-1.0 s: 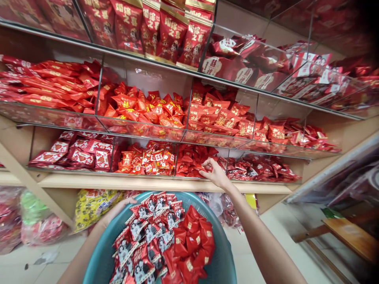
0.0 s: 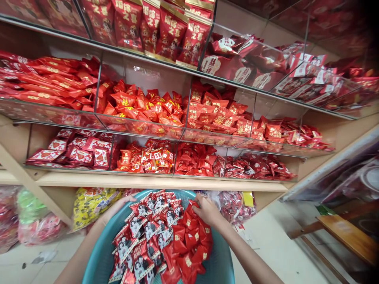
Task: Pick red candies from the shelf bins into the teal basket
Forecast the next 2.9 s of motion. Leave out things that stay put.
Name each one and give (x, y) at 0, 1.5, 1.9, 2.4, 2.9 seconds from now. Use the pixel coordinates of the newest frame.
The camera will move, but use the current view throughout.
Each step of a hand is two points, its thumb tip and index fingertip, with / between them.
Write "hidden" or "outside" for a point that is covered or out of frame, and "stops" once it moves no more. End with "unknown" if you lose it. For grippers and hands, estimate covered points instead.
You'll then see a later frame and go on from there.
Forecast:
red candy packet: hidden (211, 160) (208, 164) (190, 202) (188, 205)
right hand: (195, 206)/(196, 204) (208, 172)/(208, 174) (211, 165)/(214, 171) (197, 194)/(202, 198) (193, 194)/(192, 193)

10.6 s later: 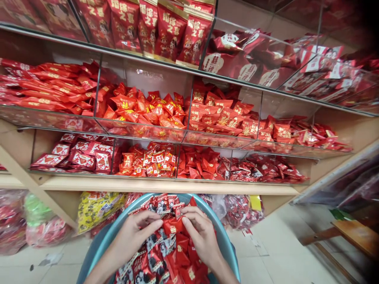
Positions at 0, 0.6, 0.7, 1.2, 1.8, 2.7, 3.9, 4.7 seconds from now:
red candy packet: (173, 226) (175, 225) (177, 225) (185, 213) (188, 215) (188, 222) hidden hidden
left hand: (159, 220)/(160, 223) (166, 221)/(166, 228) (166, 222)/(167, 229) (187, 214)/(185, 210) (191, 216)/(187, 208) (188, 222)/(188, 213) unknown
right hand: (186, 220)/(181, 223) (190, 218)/(185, 220) (191, 217)/(186, 219) (199, 209)/(195, 212) (215, 202)/(211, 203) (213, 201)/(210, 201) (208, 198)/(205, 198) (218, 168)/(217, 175)

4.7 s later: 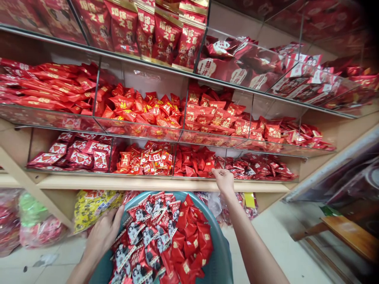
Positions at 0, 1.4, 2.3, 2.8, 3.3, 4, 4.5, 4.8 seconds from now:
red candy packet: (209, 167) (201, 230) hidden hidden hidden hidden hidden hidden
red candy packet: hidden hidden hidden (202, 166) (196, 174) (172, 214) (167, 216) (169, 219)
left hand: (122, 208)/(122, 214) (123, 210)/(122, 212) (124, 211)/(122, 212) (122, 212)/(120, 212) (123, 211)/(121, 212) (150, 226)/(158, 208) (155, 217)/(157, 217) (160, 216)/(158, 221)
right hand: (213, 166)/(212, 174) (206, 224)/(209, 234) (209, 195)/(214, 206) (200, 171)/(202, 160) (200, 180)/(204, 168) (183, 213)/(179, 202) (178, 214)/(172, 213) (181, 212)/(177, 215)

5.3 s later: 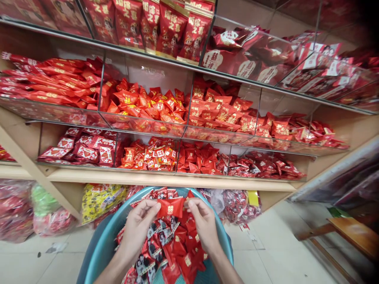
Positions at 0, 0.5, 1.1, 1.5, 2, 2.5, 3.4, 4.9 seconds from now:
teal plastic basket: (159, 244) (159, 244) (159, 244) (159, 244) (159, 244) (160, 240) (161, 236) (160, 242)
red candy packet: (171, 208) (180, 232) (182, 234) (184, 237) hidden hidden hidden hidden
red candy packet: hidden hidden hidden hidden hidden hidden (206, 166) (203, 201)
left hand: (160, 205)/(158, 208) (174, 221)/(169, 228) (180, 227)/(175, 230) (183, 233)/(177, 236) (172, 219)/(168, 228) unknown
right hand: (192, 202)/(187, 206) (207, 197)/(201, 198) (201, 200)/(196, 205) (199, 201)/(194, 206) (199, 202)/(195, 206) (197, 201)/(193, 206) (210, 167)/(209, 167) (214, 196)/(214, 199)

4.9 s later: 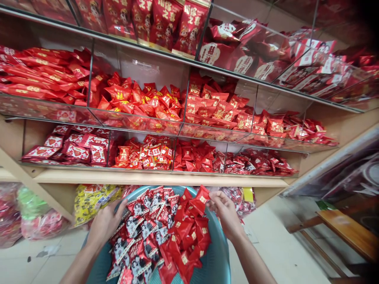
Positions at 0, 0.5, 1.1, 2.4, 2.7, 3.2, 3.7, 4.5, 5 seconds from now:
red candy packet: (200, 200) (205, 211) (207, 227) (202, 232) stops
right hand: (210, 194)/(211, 197) (215, 202)/(215, 206) (213, 211)/(216, 218) (172, 244)/(168, 237) (174, 249)/(163, 234) (171, 246)/(163, 239) (170, 245)/(164, 245) (207, 160)/(206, 164) (207, 175)/(207, 174)

